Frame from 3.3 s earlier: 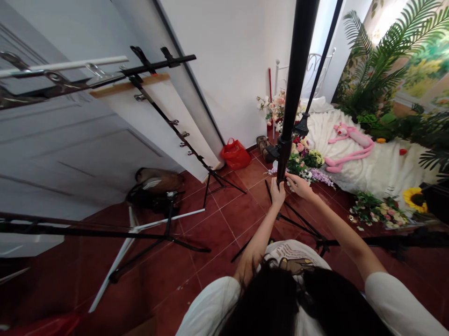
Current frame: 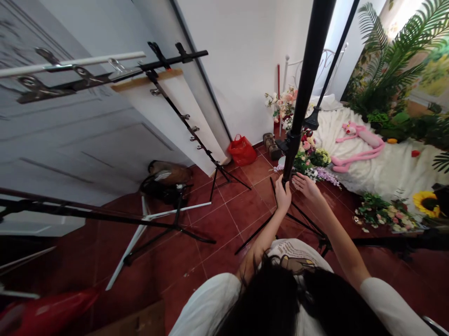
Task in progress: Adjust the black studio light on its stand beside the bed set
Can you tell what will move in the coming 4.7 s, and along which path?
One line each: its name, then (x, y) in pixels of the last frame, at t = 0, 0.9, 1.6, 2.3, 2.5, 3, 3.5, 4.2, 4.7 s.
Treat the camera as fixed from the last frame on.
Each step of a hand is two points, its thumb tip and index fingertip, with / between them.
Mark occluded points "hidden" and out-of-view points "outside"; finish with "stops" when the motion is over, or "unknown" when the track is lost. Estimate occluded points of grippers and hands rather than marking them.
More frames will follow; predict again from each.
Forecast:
black dome-reflector studio light on stand: (300, 112) (288, 135) stops
black red-striped studio light on stand: (410, 244) (410, 244) outside outside outside outside outside outside outside
right hand: (300, 175)/(298, 174) (388, 260)/(386, 254) (407, 252)/(397, 266) (408, 248)/(435, 258) (402, 230)/(434, 238) (411, 225)/(434, 231) (445, 220)/outside (396, 259)/(401, 259) (398, 254)/(396, 257)

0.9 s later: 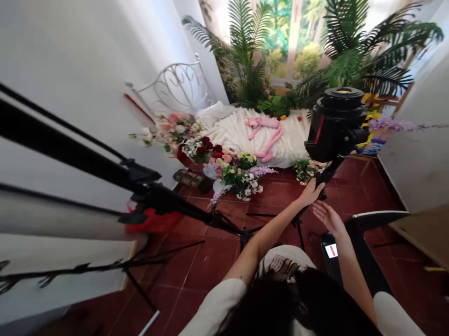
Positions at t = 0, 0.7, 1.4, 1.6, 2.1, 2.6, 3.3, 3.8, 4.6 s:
black red-striped studio light on stand: (337, 126) (333, 128) (333, 127) (333, 126) (327, 119) (346, 87) (341, 86) (340, 85) (344, 86)
right hand: (322, 205)/(319, 202) (324, 192)/(326, 205) (322, 191)/(334, 185) (313, 182)/(327, 174) (313, 176)/(323, 170) (320, 163)/(332, 156) (322, 204)/(325, 199) (322, 197)/(323, 200) (320, 197)/(328, 199)

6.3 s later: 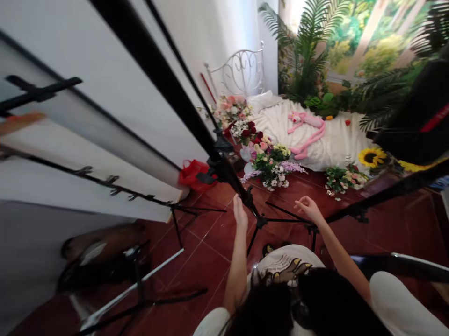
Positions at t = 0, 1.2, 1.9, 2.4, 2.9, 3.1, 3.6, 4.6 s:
black dome-reflector studio light on stand: (210, 149) (208, 118) (216, 121) (216, 120) (213, 124) (219, 124) (214, 120) (215, 118)

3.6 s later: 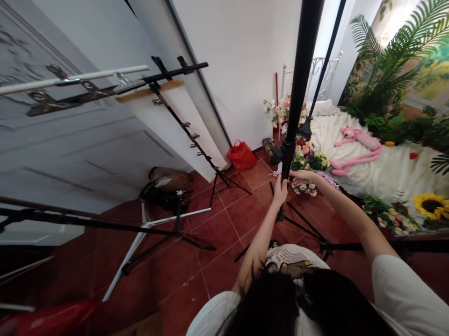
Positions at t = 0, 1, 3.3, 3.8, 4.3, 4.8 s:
black dome-reflector studio light on stand: (295, 112) (296, 111) (300, 91) stops
right hand: (284, 175)/(288, 179) (286, 177)/(286, 175) (284, 189)/(284, 181) (288, 189)/(285, 180) (290, 175)/(286, 176) (290, 175)/(288, 176)

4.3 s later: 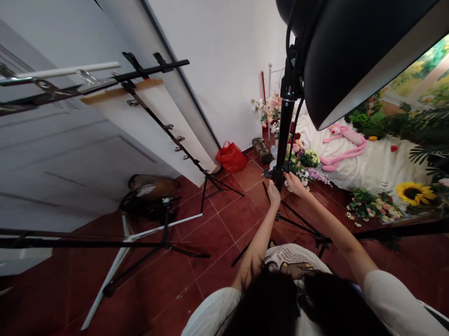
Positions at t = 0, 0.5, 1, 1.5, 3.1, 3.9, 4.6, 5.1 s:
black dome-reflector studio light on stand: (290, 89) (289, 88) (288, 89) (291, 86) (289, 86) (285, 121) stops
black red-striped studio light on stand: (403, 231) (403, 231) (403, 231) (403, 231) (403, 231) (403, 231) outside outside
right hand: (283, 173)/(279, 175) (283, 174)/(281, 175) (281, 173)/(281, 175) (282, 167)/(282, 170) (280, 169)/(284, 168) (347, 218)/(345, 217) (395, 254)/(383, 253) (394, 242)/(384, 253)

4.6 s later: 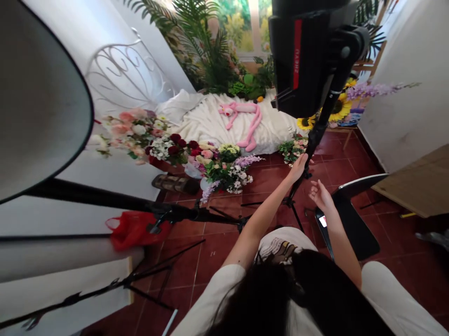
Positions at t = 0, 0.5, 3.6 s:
black red-striped studio light on stand: (305, 110) (307, 54) (294, 97)
right hand: (315, 178)/(311, 183) (310, 171)/(311, 183) (304, 182)/(304, 178)

